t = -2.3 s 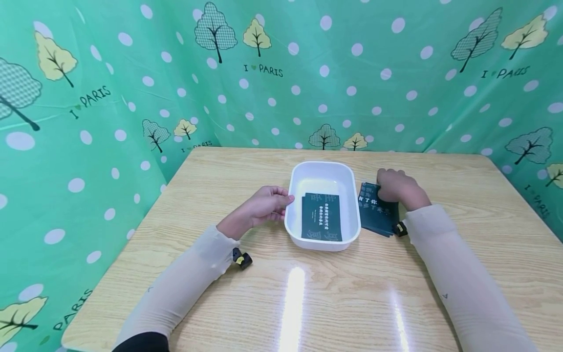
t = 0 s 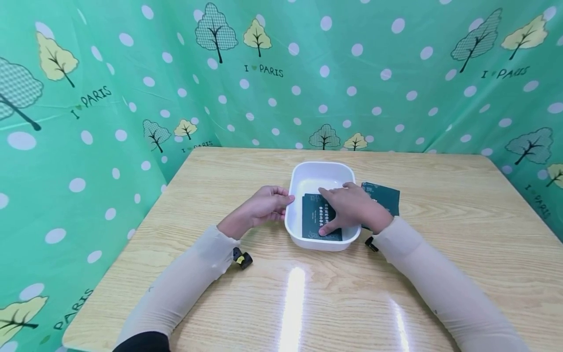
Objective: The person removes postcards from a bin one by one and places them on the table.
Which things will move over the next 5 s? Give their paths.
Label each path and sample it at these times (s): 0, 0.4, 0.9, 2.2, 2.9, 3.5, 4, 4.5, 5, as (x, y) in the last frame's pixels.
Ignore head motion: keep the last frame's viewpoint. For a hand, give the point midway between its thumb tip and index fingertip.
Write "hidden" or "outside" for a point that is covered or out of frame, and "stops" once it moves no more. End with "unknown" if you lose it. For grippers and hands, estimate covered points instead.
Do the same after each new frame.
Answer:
dark green postcard with two centered text lines: (322, 217) (323, 216) (323, 212) (326, 195) (343, 166) (385, 142) (395, 153) (391, 178) (384, 191)
right hand: (316, 211) (316, 211) (316, 205) (328, 170) (356, 143) (404, 120) (416, 128) (400, 150) (384, 169)

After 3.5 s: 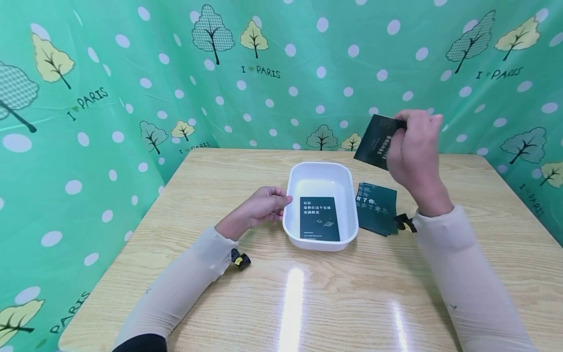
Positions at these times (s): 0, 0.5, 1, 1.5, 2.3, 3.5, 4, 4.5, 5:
dark green postcard with two centered text lines: (380, 143) (390, 153) (387, 178) (380, 191) (375, 203) (374, 206) (374, 199) stops
right hand: (400, 121) (412, 128) (397, 151) (380, 169) (374, 187) (373, 189) (365, 174) (345, 170) (320, 187)

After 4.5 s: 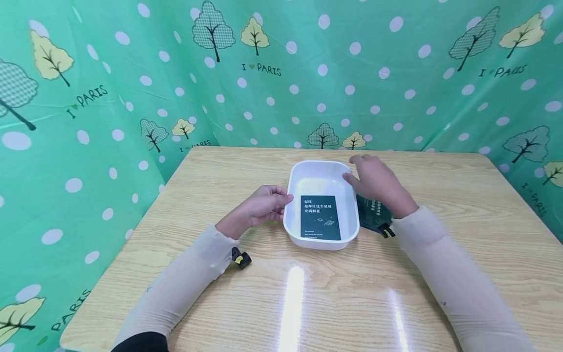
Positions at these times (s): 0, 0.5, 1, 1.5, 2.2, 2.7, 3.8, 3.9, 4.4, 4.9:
dark green postcard with planet drawing: (319, 217) (319, 217) (319, 217) (319, 217) (320, 216) (320, 214) (318, 210) (319, 210) (321, 205) (326, 191)
right hand: (346, 169) (321, 185) (312, 202) (314, 212) (314, 211) (313, 210) (313, 196) (314, 194) (320, 183) (328, 170)

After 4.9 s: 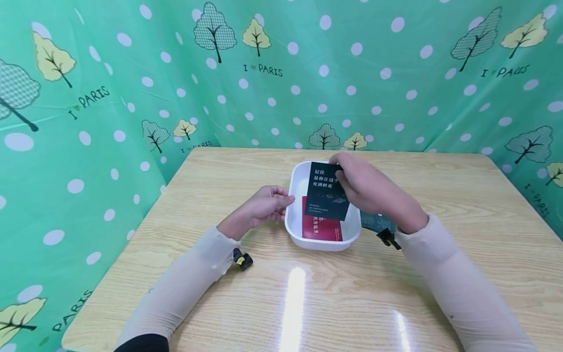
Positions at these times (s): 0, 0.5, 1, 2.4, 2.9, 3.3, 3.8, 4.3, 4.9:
dark green postcard with planet drawing: (328, 192) (350, 175) (378, 161) (382, 191) (380, 198) (378, 202) stops
right hand: (330, 170) (356, 152) (392, 134) (386, 164) (377, 177) (373, 187) (373, 190) (374, 191) (368, 178)

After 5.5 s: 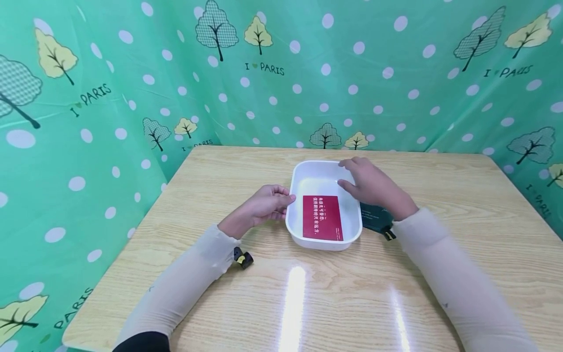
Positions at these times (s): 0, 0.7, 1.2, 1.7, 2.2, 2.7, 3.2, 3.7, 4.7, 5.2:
red postcard with two long text lines: (322, 217) (322, 217) (322, 217) (323, 216) (322, 213) (322, 210) (325, 206) (326, 187) (357, 156) (380, 154)
right hand: (337, 176) (320, 198) (316, 210) (317, 211) (316, 205) (319, 193) (322, 183) (331, 165) (372, 134) (397, 130)

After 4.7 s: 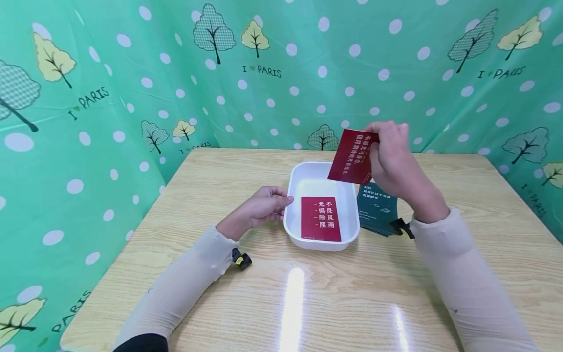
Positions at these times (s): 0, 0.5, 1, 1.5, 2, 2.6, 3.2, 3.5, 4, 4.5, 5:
red postcard with two long text lines: (353, 156) (376, 154) (388, 172) (381, 190) (376, 200) (375, 204) stops
right hand: (367, 135) (392, 130) (395, 148) (380, 168) (377, 182) (375, 190) (375, 193) (376, 194) (365, 166) (337, 172) (317, 191)

